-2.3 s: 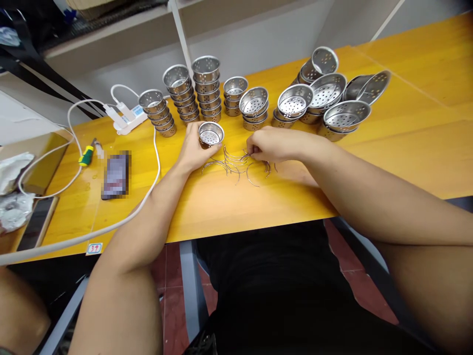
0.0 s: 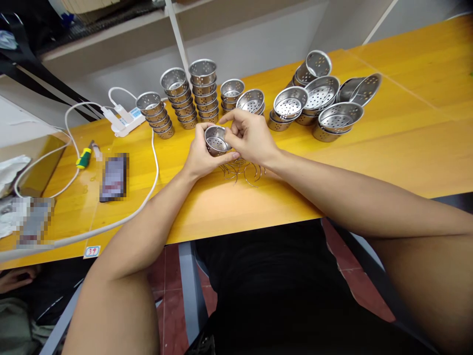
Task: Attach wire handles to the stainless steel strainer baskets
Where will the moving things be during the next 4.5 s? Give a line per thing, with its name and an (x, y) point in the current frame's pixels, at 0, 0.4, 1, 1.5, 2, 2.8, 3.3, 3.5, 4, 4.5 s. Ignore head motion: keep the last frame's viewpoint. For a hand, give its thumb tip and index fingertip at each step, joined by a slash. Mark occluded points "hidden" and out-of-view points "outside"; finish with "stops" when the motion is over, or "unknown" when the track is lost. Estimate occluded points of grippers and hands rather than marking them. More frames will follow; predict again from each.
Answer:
small perforated steel strainer basket: (217, 140) (210, 140) (215, 139) (212, 138) (211, 137) (212, 138) (199, 131) (201, 132) (204, 133) (213, 133)
short stack of steel strainer baskets: (251, 103) (251, 103) (251, 103) (251, 103) (251, 103) (251, 103) (250, 107) (258, 102) (270, 93) (270, 89)
left hand: (236, 161)/(215, 128) (226, 152)/(215, 130) (230, 160)/(217, 128) (228, 154)/(213, 125) (227, 155)/(210, 124) (228, 158)/(212, 124) (218, 142)/(194, 117) (218, 143)/(196, 118) (220, 144)/(201, 121) (223, 149)/(208, 121)
right hand: (220, 133)/(217, 129) (220, 147)/(221, 141) (219, 148)/(228, 139) (217, 140)/(219, 127) (227, 143)/(215, 137) (227, 153)/(209, 142) (235, 148)/(227, 131) (236, 143)/(234, 124) (235, 142)/(241, 119) (225, 147)/(215, 127)

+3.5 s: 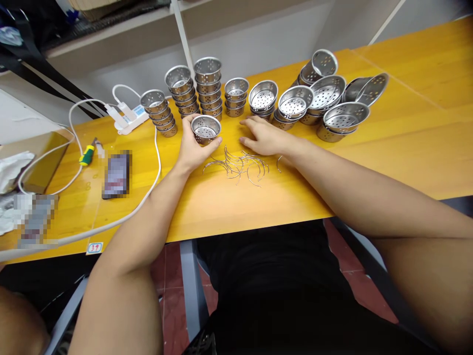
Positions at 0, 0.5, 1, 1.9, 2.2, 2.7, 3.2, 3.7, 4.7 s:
small perforated steel strainer basket: (205, 129) (208, 130) (218, 131) (250, 119) (258, 116) (261, 116) (265, 118) stops
small perforated steel strainer basket: (236, 89) (236, 89) (236, 89) (236, 89) (236, 89) (236, 89) (233, 89) (237, 80) (210, 129)
short stack of steel strainer baskets: (263, 100) (275, 91) (278, 85) stops
left hand: (222, 141)/(200, 116) (223, 142)/(205, 119) (227, 147)/(212, 119) (223, 147)/(217, 129) (223, 147)/(217, 130) (222, 147)/(217, 130) (222, 147)/(217, 131) (222, 147)/(216, 130) (221, 142)/(206, 123)
right hand: (239, 142)/(237, 123) (238, 141)/(244, 118) (228, 145)/(219, 125) unknown

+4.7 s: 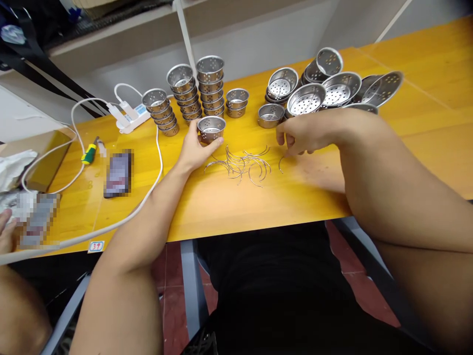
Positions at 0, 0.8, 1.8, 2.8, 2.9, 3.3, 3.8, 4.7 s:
small perforated steel strainer basket: (211, 129) (220, 136) (213, 131) (216, 133) (217, 135) (218, 134) stops
thin curved wire handle: hidden hidden (233, 150) (242, 121) (241, 122) (234, 121) stops
left hand: (223, 142)/(208, 123) (232, 149)/(221, 132) (222, 147)/(211, 118) (228, 152)/(214, 119) (229, 154)/(215, 119) (229, 155)/(215, 120) (229, 157)/(216, 124) (229, 160)/(217, 120)

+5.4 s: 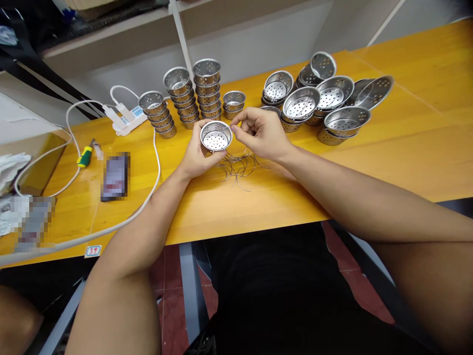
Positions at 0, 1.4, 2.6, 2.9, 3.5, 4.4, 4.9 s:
small perforated steel strainer basket: (216, 137) (218, 143) (213, 138) (212, 138) (217, 140) (235, 128) (267, 107)
thin curved wire handle: (229, 128) (225, 138) (221, 131) (221, 132) hidden hidden hidden
left hand: (225, 158)/(214, 123) (231, 159)/(224, 131) (225, 154)/(212, 124) (225, 154)/(212, 123) (229, 160)/(218, 126) (232, 160)/(217, 118) (227, 158)/(221, 129)
right hand: (222, 132)/(232, 131) (227, 149)/(231, 137) (224, 150)/(217, 132) (225, 152)/(217, 140) (227, 164)/(209, 147) (229, 150)/(221, 111) (255, 124)/(269, 117)

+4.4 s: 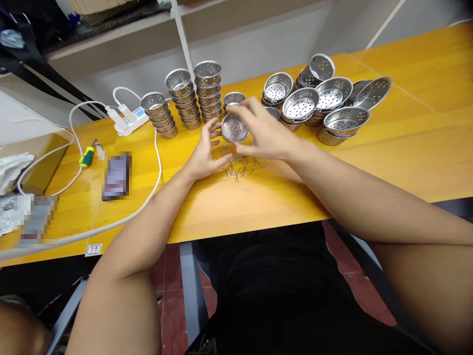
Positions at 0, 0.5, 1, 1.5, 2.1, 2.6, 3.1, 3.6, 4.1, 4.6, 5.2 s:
small perforated steel strainer basket: (234, 127) (266, 107) (264, 114) (268, 107) stops
small perforated steel strainer basket: (234, 99) (234, 99) (234, 99) (234, 99) (230, 107) (234, 102) (232, 88) (213, 133) (212, 132) (211, 131) (207, 134)
thin curved wire handle: hidden hidden hidden hidden hidden hidden hidden hidden (233, 154) (232, 150) (238, 129)
left hand: (232, 160)/(217, 118) (227, 157)/(221, 129) (227, 158)/(223, 131) (223, 152)/(217, 128) (206, 144)/(207, 126) (210, 145)/(208, 127) (214, 145)/(206, 124) (224, 147)/(210, 120) stops
right hand: (230, 150)/(221, 111) (255, 124)/(268, 118) (250, 125)/(258, 113) (236, 120)/(234, 108) (224, 116)/(228, 117) (231, 114)/(228, 112) (227, 105)/(222, 105) (230, 133)/(220, 120) (238, 156)/(236, 160) (234, 150)/(232, 153) (230, 122)/(232, 125)

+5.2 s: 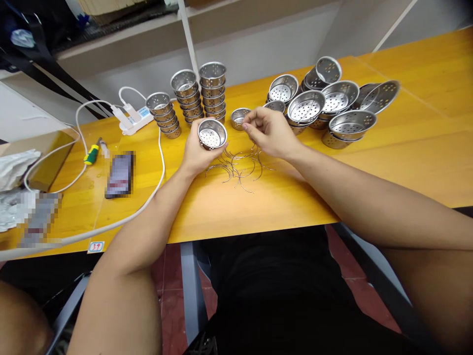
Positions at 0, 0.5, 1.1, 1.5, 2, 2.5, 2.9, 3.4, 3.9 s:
small perforated steel strainer basket: (212, 134) (214, 136) (216, 136) (224, 141) (222, 141) stops
thin curved wire handle: (243, 130) (238, 133) (234, 128) (231, 132) (229, 136) (229, 138) (229, 138) (231, 132) (227, 133)
left hand: (228, 147)/(212, 121) (229, 149)/(212, 121) (230, 155)/(214, 123) (237, 167)/(223, 127) (234, 156)/(224, 130) (236, 157)/(226, 130) (236, 157)/(226, 131) (234, 157)/(224, 128) (232, 156)/(220, 124)
right hand: (235, 123)/(237, 126) (232, 134)/(238, 129) (228, 130)/(237, 130) (220, 132)/(232, 132) (223, 135)/(230, 135) (226, 150)/(234, 139) (224, 151)/(233, 142) (227, 142)/(232, 133) (232, 150)/(225, 147)

